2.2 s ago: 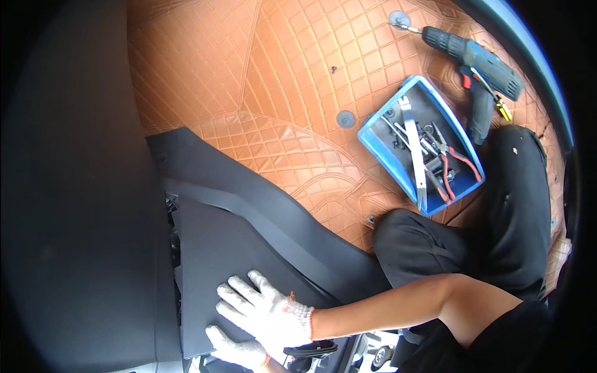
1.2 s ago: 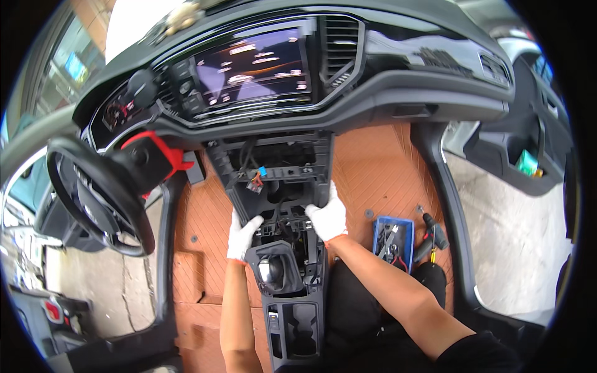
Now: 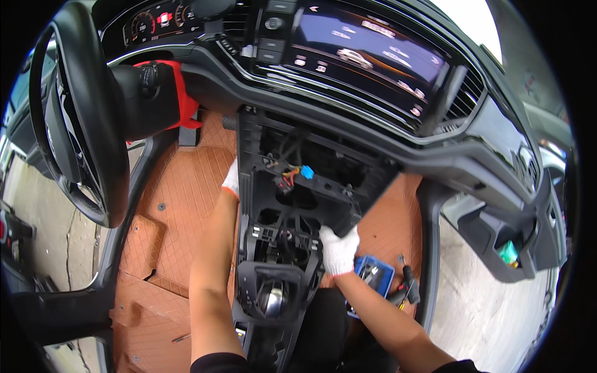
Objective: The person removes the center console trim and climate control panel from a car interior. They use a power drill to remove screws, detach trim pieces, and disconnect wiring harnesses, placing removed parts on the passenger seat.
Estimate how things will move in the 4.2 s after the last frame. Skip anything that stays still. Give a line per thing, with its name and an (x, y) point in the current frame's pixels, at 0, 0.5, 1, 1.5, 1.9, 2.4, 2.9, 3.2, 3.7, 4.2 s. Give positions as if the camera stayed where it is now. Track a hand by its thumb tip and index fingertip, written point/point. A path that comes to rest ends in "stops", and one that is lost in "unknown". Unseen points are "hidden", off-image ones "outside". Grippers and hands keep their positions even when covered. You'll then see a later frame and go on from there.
black center console frame: (285, 242) (289, 244) (297, 241) (348, 257) (345, 226) (325, 199) (354, 238) (365, 257) (376, 258) (321, 247)
left hand: (248, 148)/(263, 150) (258, 153)/(272, 155) (240, 162)/(252, 165) (209, 196)/(193, 174) (303, 230)/(282, 215) (305, 215)/(278, 197) (303, 199)/(283, 187) (303, 200)/(289, 191) (310, 224)/(300, 223) (261, 172)/(240, 167)
right hand: (324, 225)/(337, 211) (331, 234)/(338, 219) (313, 231)/(339, 216) (299, 237)/(324, 208) (337, 174)/(338, 164) (340, 171)/(340, 163) (347, 172)/(340, 170) (338, 178)/(363, 170) (345, 169)/(368, 170) (355, 177)/(371, 172)

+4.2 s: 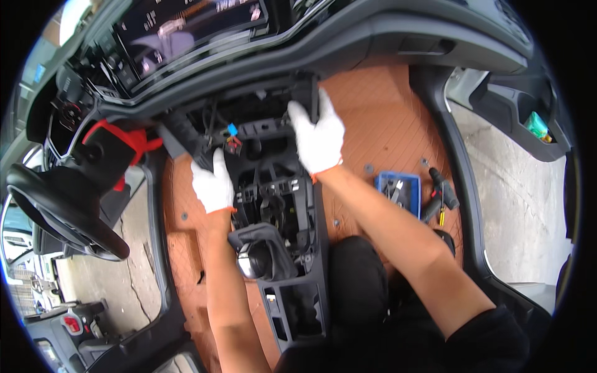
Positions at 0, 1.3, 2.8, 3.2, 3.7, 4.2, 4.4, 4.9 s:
gear shift lever with boot: (255, 259) (255, 259) (241, 252) (254, 260) (240, 252) (249, 236) (246, 228) (250, 224)
left hand: (218, 151)/(204, 157) (227, 226)/(244, 222) (257, 251)/(254, 257) (227, 272)/(234, 258) (234, 252)/(206, 245) (243, 229)/(224, 219) (244, 218)/(230, 211) (214, 227)/(182, 214)
right hand: (292, 106)/(317, 91) (292, 129)/(312, 113) (433, 244)/(436, 238) (440, 233)/(441, 231) (437, 229)/(437, 228) (422, 224)/(423, 224) (417, 226)/(419, 227) (430, 220)/(432, 221)

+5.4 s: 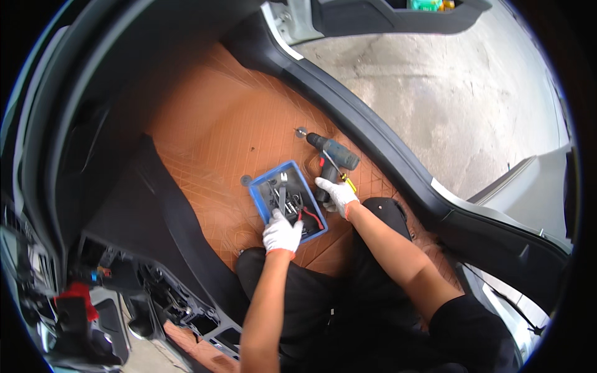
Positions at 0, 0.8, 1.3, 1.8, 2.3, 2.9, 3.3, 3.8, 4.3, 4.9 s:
cordless power drill: (334, 155) (330, 127) (333, 131) (336, 132) (327, 144) stops
bunch of hand tools (pry bar, red pliers): (287, 203) (229, 195) (243, 168) stops
left hand: (298, 226)/(272, 211) (237, 204)/(233, 200) (265, 205)/(265, 201) (268, 205)/(266, 201) (243, 227)/(245, 223) (240, 220)/(251, 215) (242, 218)/(256, 217) (239, 221)/(250, 216) (243, 222)/(248, 214) (244, 221)/(248, 214)
right hand: (317, 177)/(320, 190) (323, 171)/(309, 172) (326, 166)/(311, 168) (322, 161)/(311, 165) (305, 190)/(310, 186) (295, 199)/(296, 199) (287, 182)/(283, 181) (318, 228)/(318, 226) (300, 195)/(302, 196) (299, 205)/(301, 200)

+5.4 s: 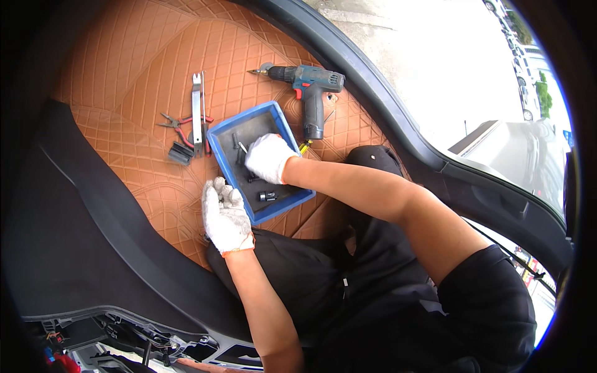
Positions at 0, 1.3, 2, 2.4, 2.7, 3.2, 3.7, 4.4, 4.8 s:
cordless power drill: (312, 80) (308, 82) (387, 267) (367, 303) (370, 332) (320, 369) outside outside (196, 365)
left hand: (204, 192)/(209, 182) (202, 195)/(205, 187) (276, 341)/(267, 324) (242, 369)/(242, 353) (243, 359)/(252, 348) (210, 328)/(223, 322) (216, 326)/(216, 310) (226, 324)/(216, 298) (244, 322)/(237, 305)
right hand: (259, 162)/(261, 159) (296, 111)/(312, 108) (378, 282)/(362, 268) (367, 315)/(353, 303) (377, 337)/(359, 329) (331, 366)/(304, 365) outside outside outside/(222, 369)

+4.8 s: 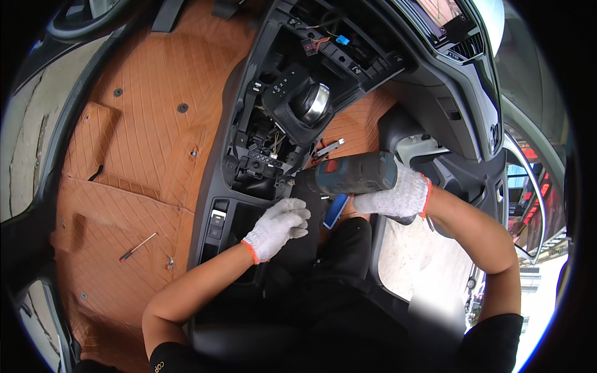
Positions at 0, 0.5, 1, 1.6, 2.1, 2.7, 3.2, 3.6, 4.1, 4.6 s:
cordless power drill: (340, 175) (349, 174) (352, 215) (322, 244) (315, 236) (306, 216) (298, 194) (297, 194) (282, 140) (266, 154)
left hand: (298, 215)/(305, 205) (280, 195)/(287, 192) (240, 174)/(253, 172) (234, 165)/(245, 166) (234, 173)/(234, 171) (238, 180)/(233, 172) (237, 177)/(241, 169) (240, 180)/(241, 170) (231, 190)/(228, 179) (210, 181)/(210, 175)
right hand: (357, 209)/(351, 192) (369, 208)/(364, 194) (348, 246)/(346, 229) (330, 245)/(323, 215) (316, 242)/(310, 221) (314, 237)/(310, 214) (317, 220)/(314, 198) (316, 225)/(313, 197) (301, 171)/(305, 156) (293, 173)/(299, 160)

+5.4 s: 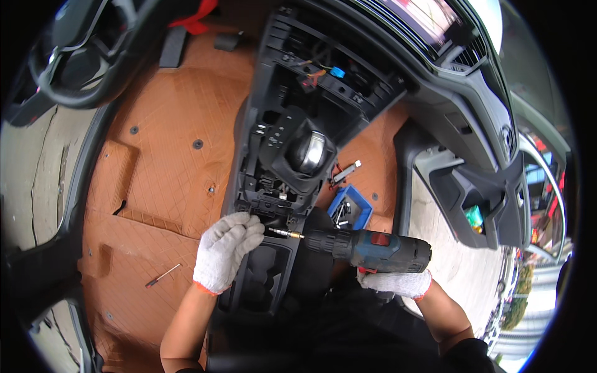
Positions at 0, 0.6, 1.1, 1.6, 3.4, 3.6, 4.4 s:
cordless power drill: (375, 250) (360, 277) (385, 255) (404, 247) (403, 181) (400, 180) (380, 183)
left hand: (240, 225)/(245, 214) (279, 272)/(270, 261) (303, 259)/(301, 251) (320, 250)/(317, 248) (317, 191)/(318, 187) (311, 190)/(313, 185) (287, 194)/(304, 189)
right hand: (362, 285)/(358, 264) (362, 307)/(351, 289) (388, 282)/(376, 260) (404, 278)/(400, 262) (411, 229)/(410, 225) (401, 219)/(403, 221) (384, 223)/(386, 221)

